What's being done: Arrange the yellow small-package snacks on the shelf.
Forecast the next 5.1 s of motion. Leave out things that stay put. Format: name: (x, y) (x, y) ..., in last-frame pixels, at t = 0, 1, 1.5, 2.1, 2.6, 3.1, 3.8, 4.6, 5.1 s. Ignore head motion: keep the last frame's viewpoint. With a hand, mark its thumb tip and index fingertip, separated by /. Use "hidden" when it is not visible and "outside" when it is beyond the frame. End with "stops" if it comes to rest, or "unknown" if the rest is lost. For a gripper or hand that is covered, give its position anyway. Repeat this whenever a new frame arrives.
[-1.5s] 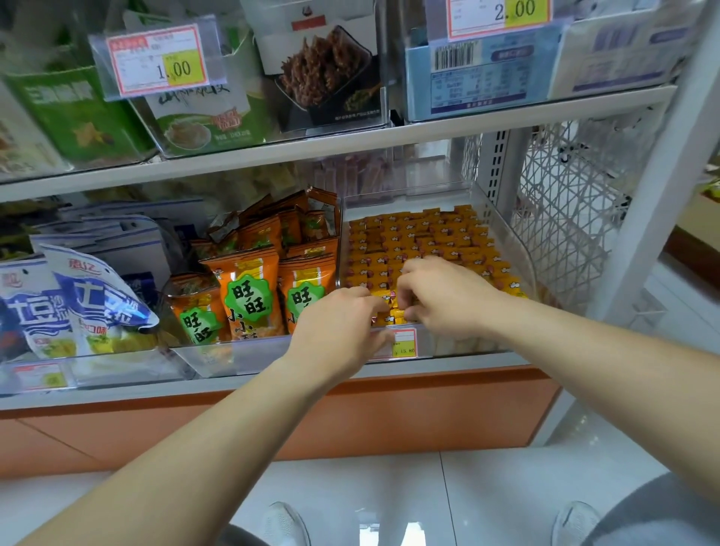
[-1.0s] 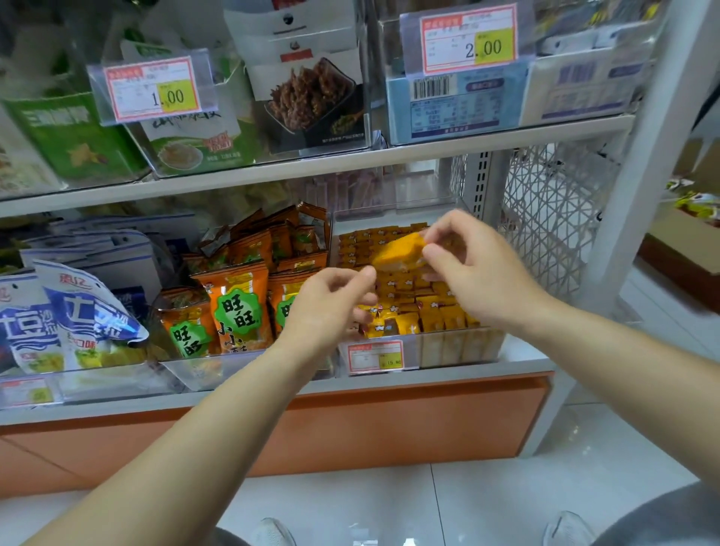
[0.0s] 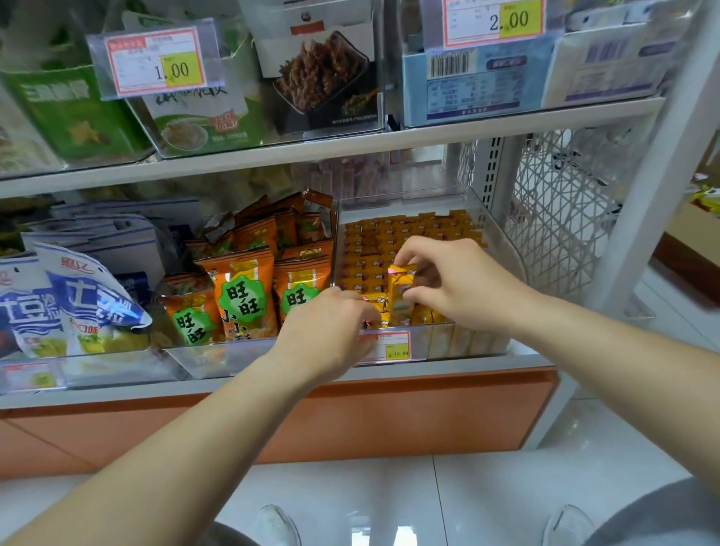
small yellow snack packet: (399, 293) (406, 317) (406, 317) (406, 317) hidden hidden hidden hidden hidden
small yellow snack packet: (421, 320) (425, 239) (407, 262) (424, 289) (426, 315) (425, 319) (425, 319) hidden hidden
small yellow snack packet: hidden (440, 316) (440, 316) (440, 316) (444, 304) (448, 292) (420, 266) (453, 286) (450, 313)
small yellow snack packet: hidden hidden hidden hidden hidden hidden (466, 314) (466, 314) (473, 297)
left hand: (375, 328)/(381, 310) (403, 269)/(397, 266) (411, 290)/(394, 257) (400, 325)/(396, 310) (418, 327)/(421, 293) (422, 328)/(419, 306) (416, 281)/(407, 259) (424, 324)/(417, 304) (440, 323)/(439, 290)
right hand: (400, 295)/(395, 270) (445, 238)/(449, 239) (409, 253)/(411, 229) (425, 287)/(424, 264) (433, 308)/(426, 299) (445, 264)/(448, 264) (438, 246)/(440, 209) (452, 280)/(455, 255) (463, 309)/(452, 298)

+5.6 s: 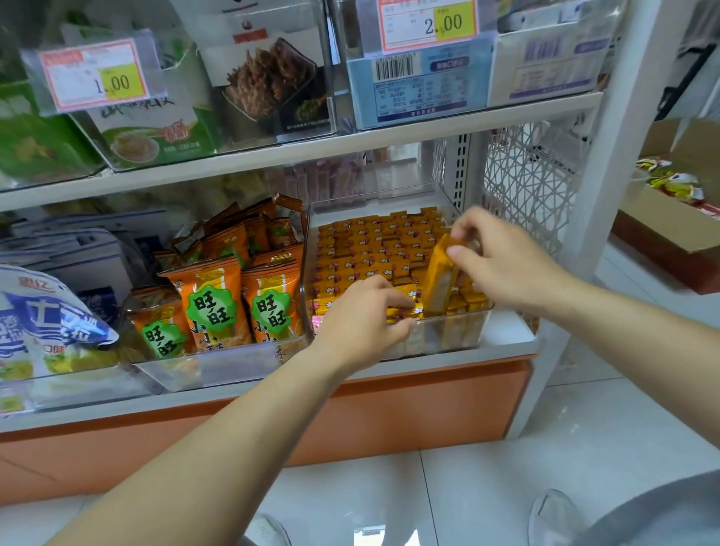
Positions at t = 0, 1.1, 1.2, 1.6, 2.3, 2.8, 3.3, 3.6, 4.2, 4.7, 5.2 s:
small yellow snack packet: (440, 276) (444, 277) (445, 272) (443, 270) (436, 287) (417, 276) (425, 279) (436, 284) (440, 305) hidden hidden
small yellow snack packet: hidden hidden hidden hidden hidden hidden hidden (455, 303) (454, 302) (453, 302) (458, 284)
left hand: (415, 314)/(413, 297) (420, 316)/(414, 296) (419, 316)/(410, 297) (416, 316)/(411, 298) (417, 307)/(409, 285) (413, 277)/(396, 250) (417, 280)/(413, 245) (433, 289)/(437, 256) (435, 307)/(433, 285) (434, 310)/(436, 298) (431, 311)/(435, 298)
right hand: (448, 245)/(450, 242) (451, 273)/(459, 244) (452, 269)/(468, 241) (445, 271)/(442, 245) (438, 285)/(425, 261) (445, 307)/(436, 295) (456, 290)/(458, 296) (458, 280)/(466, 281) (454, 307)/(444, 305) (450, 285)/(449, 290) (462, 245)/(460, 251)

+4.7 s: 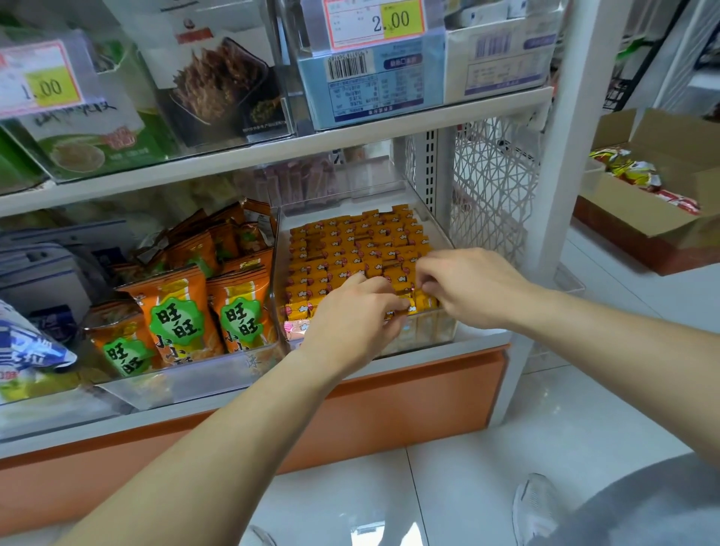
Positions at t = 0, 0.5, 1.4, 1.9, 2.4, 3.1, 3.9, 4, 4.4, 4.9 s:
small yellow snack packet: (424, 299) (427, 281) (429, 255) (431, 296) (429, 295) hidden hidden hidden hidden hidden
small yellow snack packet: hidden (445, 300) (445, 300) hidden hidden (458, 246) (447, 249) (456, 249) (451, 269) (452, 293)
left hand: (406, 308)/(409, 296) (403, 309)/(407, 296) (419, 305)/(404, 273) (410, 313)/(397, 298) (422, 305)/(428, 278) (438, 303)/(431, 300) (439, 287)/(418, 259) (436, 304)/(431, 275) (425, 311)/(415, 298) (422, 317)/(424, 291)
right hand: (421, 283)/(420, 288) (430, 242)/(428, 248) (434, 249)/(438, 222) (426, 298)/(413, 285) (444, 298)/(436, 296) (476, 206)/(477, 215) (446, 245)/(443, 210) (454, 248)/(455, 216) (450, 276)/(440, 248) (455, 304)/(447, 280)

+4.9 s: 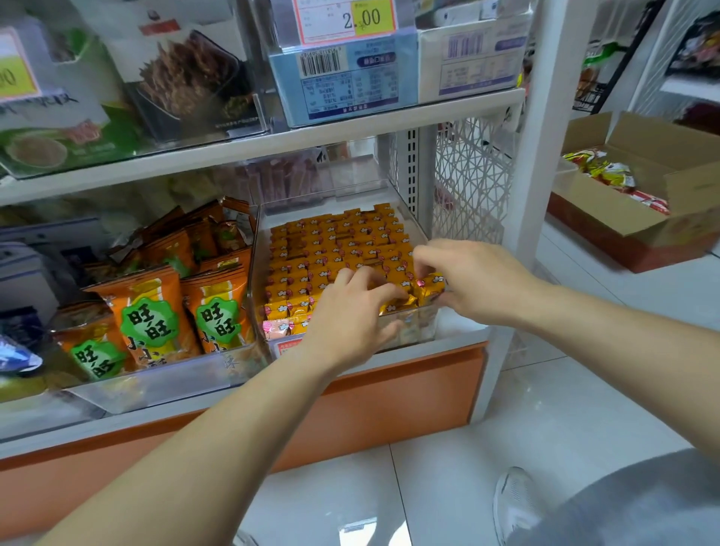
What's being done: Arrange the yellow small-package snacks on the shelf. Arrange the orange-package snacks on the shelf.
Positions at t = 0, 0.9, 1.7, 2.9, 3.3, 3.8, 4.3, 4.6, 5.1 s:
orange snack bag with green logo: hidden hidden (204, 223) (241, 212) (234, 203) (202, 224) (241, 237) (256, 233) (276, 259)
left hand: (400, 316)/(403, 290) (347, 298)/(345, 273) (185, 290)/(168, 246) (240, 248)/(243, 245) (218, 229)/(220, 221) (188, 226)/(189, 217) (205, 252)/(212, 219) (235, 235)/(218, 218) (244, 221)/(227, 207)
right hand: (433, 302)/(423, 279) (367, 297)/(362, 264) (261, 279)/(250, 248) (248, 199)/(250, 204) (249, 196)/(250, 196) (216, 258)/(223, 248) (256, 208)/(280, 188) (272, 215)/(296, 205) (270, 257)/(265, 228)

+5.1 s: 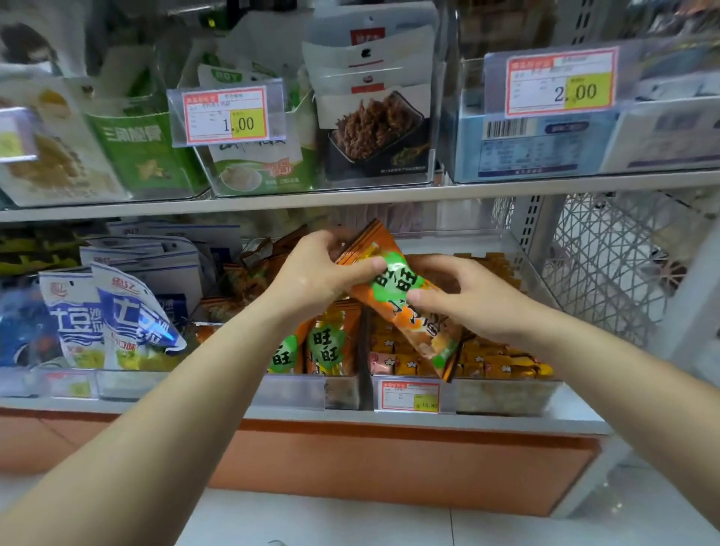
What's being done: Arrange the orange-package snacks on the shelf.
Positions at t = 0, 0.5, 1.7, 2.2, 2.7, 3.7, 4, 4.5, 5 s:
orange snack bag with green logo: (403, 298) (425, 225) (349, 239) (356, 247) (330, 248) hidden hidden hidden hidden
orange snack bag with green logo: hidden hidden hidden hidden hidden (244, 267) (242, 264) (243, 257) (274, 242)
left hand: (385, 259)/(366, 240) (362, 282)/(363, 275) (335, 266)/(328, 254) (345, 260)/(334, 250) (310, 245)/(308, 233) (284, 298)/(286, 291) (280, 304)/(282, 287) (278, 302)/(284, 285) (236, 261)/(224, 268)
right hand: (401, 297)/(395, 265) (415, 222)/(428, 214) (349, 245)/(352, 213) (364, 241)/(353, 227) (341, 245)/(348, 253) (251, 256)/(239, 254) (233, 268)/(247, 252) (249, 246)/(253, 231) (319, 249)/(319, 233)

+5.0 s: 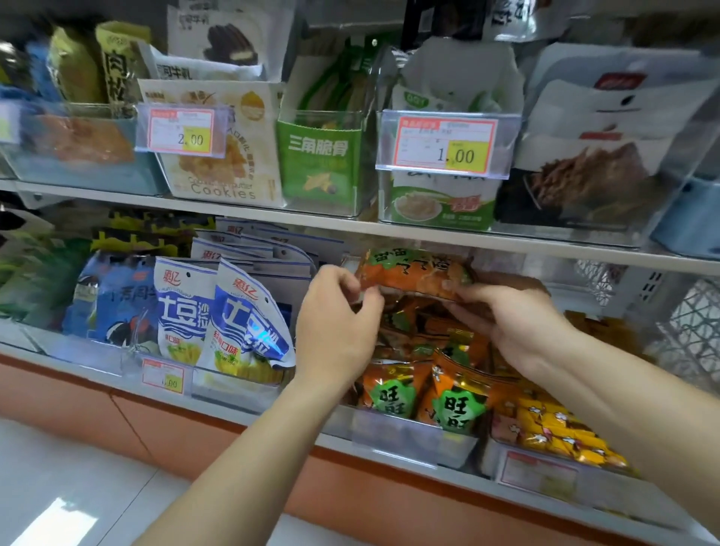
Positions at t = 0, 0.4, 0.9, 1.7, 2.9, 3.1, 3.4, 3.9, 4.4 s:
orange snack bag with green logo: (414, 274) (433, 329) (533, 372) (508, 393) (440, 392) (480, 321) (484, 282) (450, 304) (451, 302)
orange snack bag with green logo: hidden hidden (415, 314) (409, 322) (402, 325) (402, 336) stops
left hand: (374, 288)/(361, 293) (418, 336)/(399, 312) (384, 318)/(390, 303) (382, 297)/(384, 292) (364, 331)/(361, 334) (370, 288)/(369, 273) (396, 300)/(391, 305) (384, 263)/(381, 254) (363, 257)/(361, 262)
right hand: (457, 289)/(458, 271) (503, 316)/(490, 300) (548, 332)/(572, 305) (510, 364)/(521, 341) (423, 378)/(432, 328) (496, 319)/(522, 280) (483, 290)/(536, 254) (451, 329)/(451, 287) (464, 324)/(467, 282)

